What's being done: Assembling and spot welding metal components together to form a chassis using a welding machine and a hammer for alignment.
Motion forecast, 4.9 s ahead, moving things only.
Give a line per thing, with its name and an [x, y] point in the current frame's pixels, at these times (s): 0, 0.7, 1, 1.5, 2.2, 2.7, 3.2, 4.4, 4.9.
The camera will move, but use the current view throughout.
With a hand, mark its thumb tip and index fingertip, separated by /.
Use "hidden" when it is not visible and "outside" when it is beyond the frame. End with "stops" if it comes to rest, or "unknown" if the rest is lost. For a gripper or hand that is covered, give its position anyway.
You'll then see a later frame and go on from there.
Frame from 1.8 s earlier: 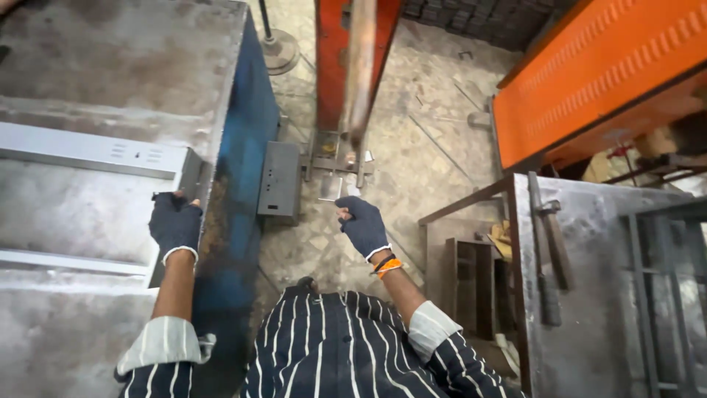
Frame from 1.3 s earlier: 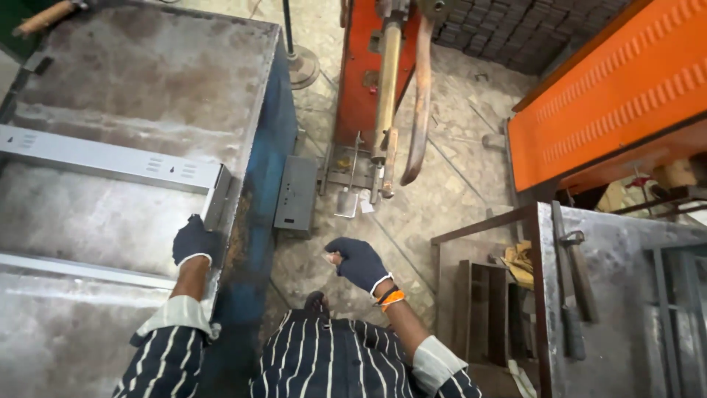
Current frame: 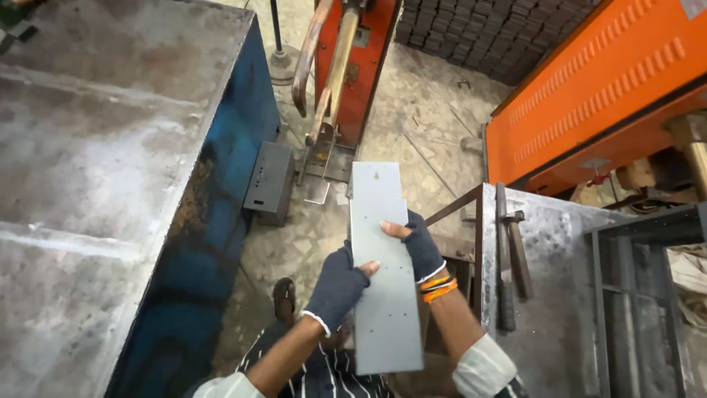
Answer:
gray sheet-metal chassis frame: [384, 265] [350, 224] [344, 202] [336, 199] [341, 206] [343, 207] [347, 207] stops
left hand: [376, 263]/[373, 250] [344, 227]/[347, 213] [353, 221]/[357, 202] [318, 169]/[301, 117] [324, 168]/[317, 116] [325, 167]/[311, 119] [327, 169]/[313, 122] [312, 133]/[324, 131] [312, 134]/[323, 133]
right hand: [387, 224]/[378, 211] [348, 183]/[343, 177] [343, 170]/[368, 136] [308, 198]/[349, 132] [322, 196]/[349, 136] [324, 200]/[346, 135] stops

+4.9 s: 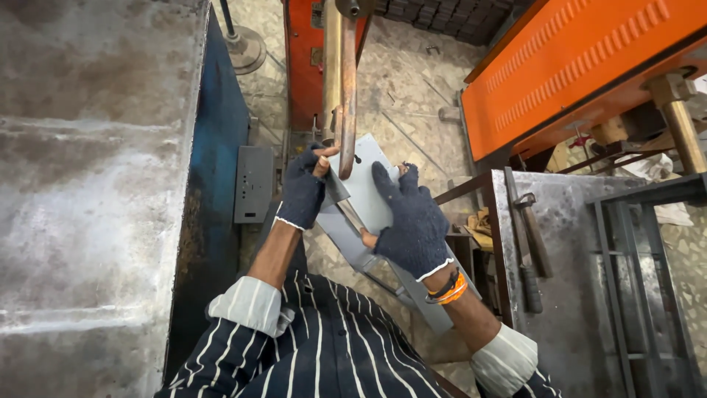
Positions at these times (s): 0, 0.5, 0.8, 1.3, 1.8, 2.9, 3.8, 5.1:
gray sheet-metal chassis frame: [381, 230] [381, 231] [381, 231] [383, 230] [381, 226] [385, 225] [389, 214] [411, 198]
left hand: [328, 158]/[336, 152] [327, 153]/[334, 148] [328, 154]/[335, 147] [328, 155]/[335, 148] [330, 151]/[337, 150] [329, 145]/[337, 148] [324, 127]/[332, 127] [348, 185]/[331, 143]
right hand: [366, 238]/[377, 165] [366, 238]/[374, 164] [366, 237]/[375, 164] [367, 237]/[375, 164] [365, 236]/[375, 162] [361, 225]/[374, 162] [361, 214]/[374, 150] [390, 222]/[382, 164]

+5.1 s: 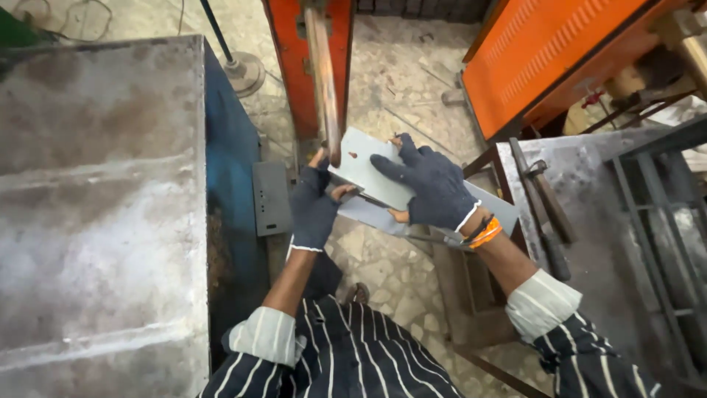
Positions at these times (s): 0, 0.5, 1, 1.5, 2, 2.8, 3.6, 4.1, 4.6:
gray sheet-metal chassis frame: [409, 190] [394, 217] [392, 227] [426, 262] [369, 253] [280, 268] [313, 287] [350, 287] [290, 296]
left hand: [346, 189]/[322, 152] [343, 195]/[325, 149] [348, 197]/[334, 155] [337, 241]/[336, 219] [325, 257]/[313, 245] [361, 265]/[345, 253] [370, 297]/[352, 277] [342, 264]/[326, 268] [383, 278]/[363, 268]
right hand: [392, 217]/[372, 163] [372, 229]/[378, 170] [371, 224]/[402, 160] [370, 270]/[382, 192] [399, 286]/[436, 195] [357, 278]/[356, 259] [373, 297]/[373, 277] [411, 288]/[415, 269] [351, 280]/[360, 275]

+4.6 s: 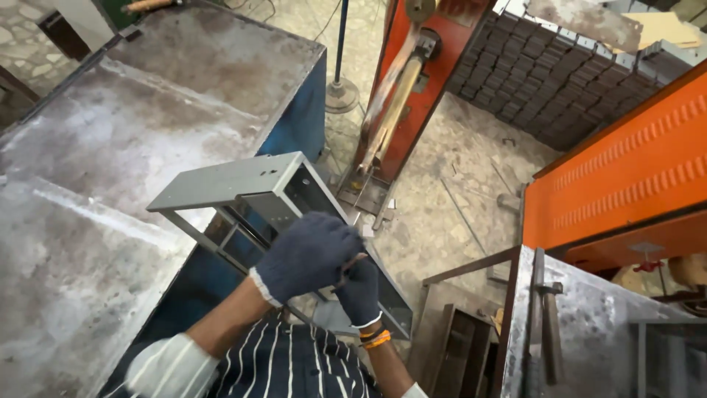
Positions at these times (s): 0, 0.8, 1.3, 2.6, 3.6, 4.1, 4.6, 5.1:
gray sheet-metal chassis frame: [282, 243] [253, 263] [256, 247] [256, 241] [302, 201] [308, 187] stops
left hand: [360, 261]/[350, 245] [292, 206]/[260, 239] [290, 208]/[268, 222] [284, 200]/[261, 217] [333, 155]/[310, 171] [343, 148]/[319, 161] [341, 150]/[320, 161] [341, 150]/[327, 153]
right hand: [334, 272]/[342, 273] [312, 265]/[336, 227] [306, 235]/[337, 202] [305, 228]/[339, 198] [352, 187]/[380, 160] [359, 182]/[388, 165] [358, 186]/[385, 169] [370, 177]/[384, 161]

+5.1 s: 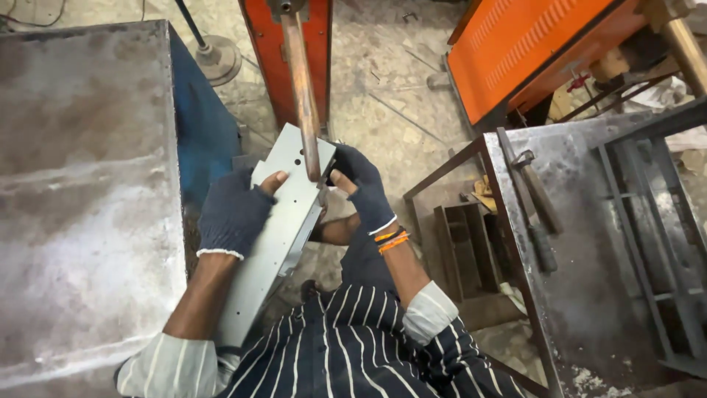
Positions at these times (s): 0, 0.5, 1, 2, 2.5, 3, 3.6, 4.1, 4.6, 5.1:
gray sheet-metal chassis frame: [271, 232] [278, 233] [277, 233] [277, 232] [272, 231] [256, 229] [260, 228] [232, 209] [262, 215] [281, 231]
left hand: [286, 173]/[268, 179] [291, 174]/[271, 180] [290, 176]/[270, 176] [292, 174]/[271, 181] [291, 174]/[273, 182] [281, 167]/[271, 175] [280, 172]/[265, 185] [282, 154]/[255, 172] [285, 154]/[265, 180] [286, 169]/[276, 190]
right hand: [329, 175]/[332, 146] [336, 158]/[328, 151] [334, 160]/[327, 153] [337, 158]/[328, 154] [340, 159]/[331, 153] [325, 197]/[333, 159] [323, 200]/[338, 159] [336, 214]/[340, 168] [347, 203]/[353, 155] [340, 196]/[353, 149]

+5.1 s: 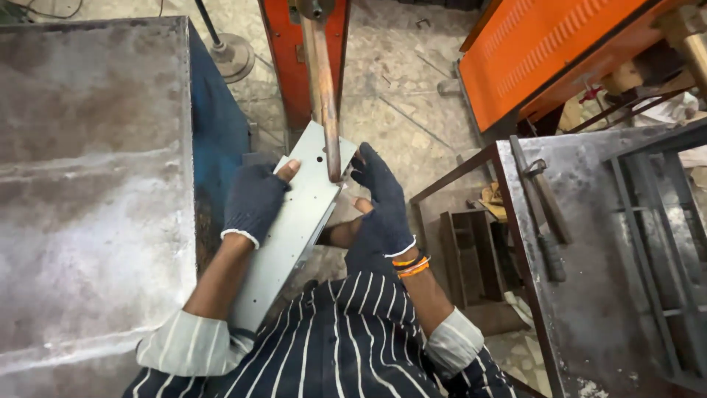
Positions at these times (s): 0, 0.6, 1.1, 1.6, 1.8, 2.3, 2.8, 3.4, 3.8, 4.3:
gray sheet-metal chassis frame: [289, 227] [276, 255] [333, 271] [447, 270] [502, 290] [638, 317] outside outside outside outside
left hand: [297, 165]/[286, 186] [307, 200]/[292, 225] [384, 230]/[355, 247] [471, 205]/[448, 210] [509, 201]/[505, 190] [571, 196]/[572, 162] [632, 249]/[616, 211] [669, 253]/[641, 239] outside outside
right hand: [350, 194]/[364, 148] [347, 233]/[359, 192] [400, 270]/[402, 256] [469, 300]/[493, 298] [508, 300]/[540, 309] [619, 254]/[661, 271] outside outside outside outside

